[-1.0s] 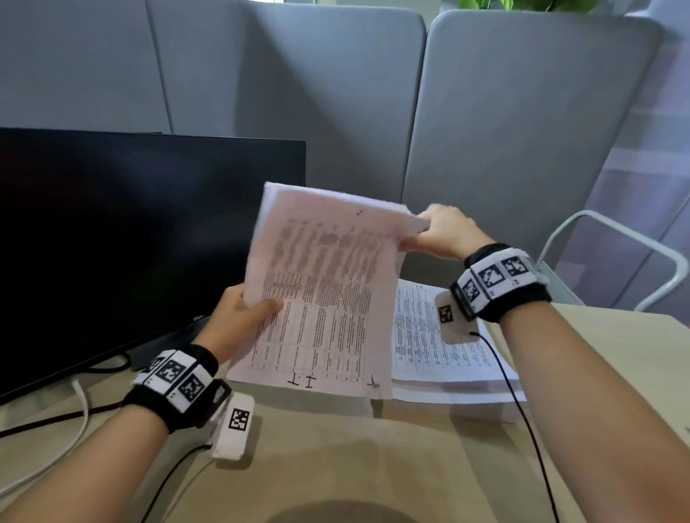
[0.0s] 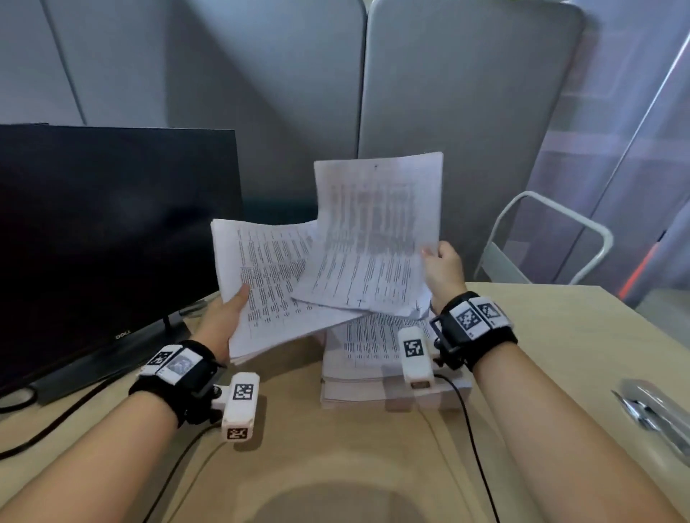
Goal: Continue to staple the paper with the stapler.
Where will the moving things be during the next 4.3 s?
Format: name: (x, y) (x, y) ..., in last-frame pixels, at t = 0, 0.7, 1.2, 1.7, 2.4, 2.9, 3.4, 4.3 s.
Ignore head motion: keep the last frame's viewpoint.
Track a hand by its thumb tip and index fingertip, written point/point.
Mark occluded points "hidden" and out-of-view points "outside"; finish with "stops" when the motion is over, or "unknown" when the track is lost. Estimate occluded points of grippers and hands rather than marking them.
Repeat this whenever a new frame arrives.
thick stack of printed paper: (377, 361) (377, 361) (377, 361) (383, 344) (413, 421) (444, 497) (437, 477) (438, 478)
sheaf of printed pages: (270, 286) (357, 270) (378, 319) hidden hidden hidden hidden hidden
thin paper set marked IT: (375, 235) (376, 348) hidden hidden hidden hidden hidden hidden
left hand: (249, 284)/(258, 285) (319, 271)/(324, 282) (347, 314)/(332, 320) (341, 325)/(337, 317) (399, 283)/(410, 284) (370, 411)/(330, 455) (363, 408)/(337, 392) (354, 407)/(336, 400)
right hand: (421, 251)/(416, 251) (441, 307)/(437, 316) (428, 326)/(437, 329) (399, 375)/(405, 391) (430, 373)/(442, 349) (462, 405)/(476, 393) (451, 404)/(465, 403) (450, 398)/(452, 405)

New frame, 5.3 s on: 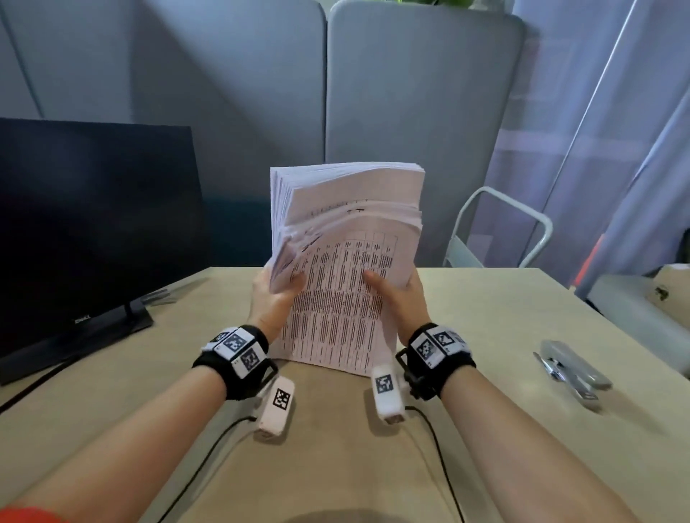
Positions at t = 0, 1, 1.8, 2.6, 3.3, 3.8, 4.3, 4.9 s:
thick stack of printed paper: (343, 267) (352, 261) (294, 324) (341, 376) (332, 380) stops
grey stapler: (574, 373) (574, 373) (574, 373) (515, 363) (461, 354) (404, 359) stops
left hand: (310, 272)/(298, 259) (302, 283)/(308, 269) (264, 334)/(270, 336) (322, 332)/(326, 319) (286, 348)/(282, 354) (283, 351)/(275, 351) (298, 315)/(277, 301) (316, 323)/(315, 316)
right hand: (364, 277)/(378, 262) (367, 285)/(373, 268) (344, 319)/(338, 355) (392, 309)/(371, 269) (453, 349)/(459, 357) (392, 347)/(400, 338) (400, 311)/(409, 314) (344, 318)/(344, 318)

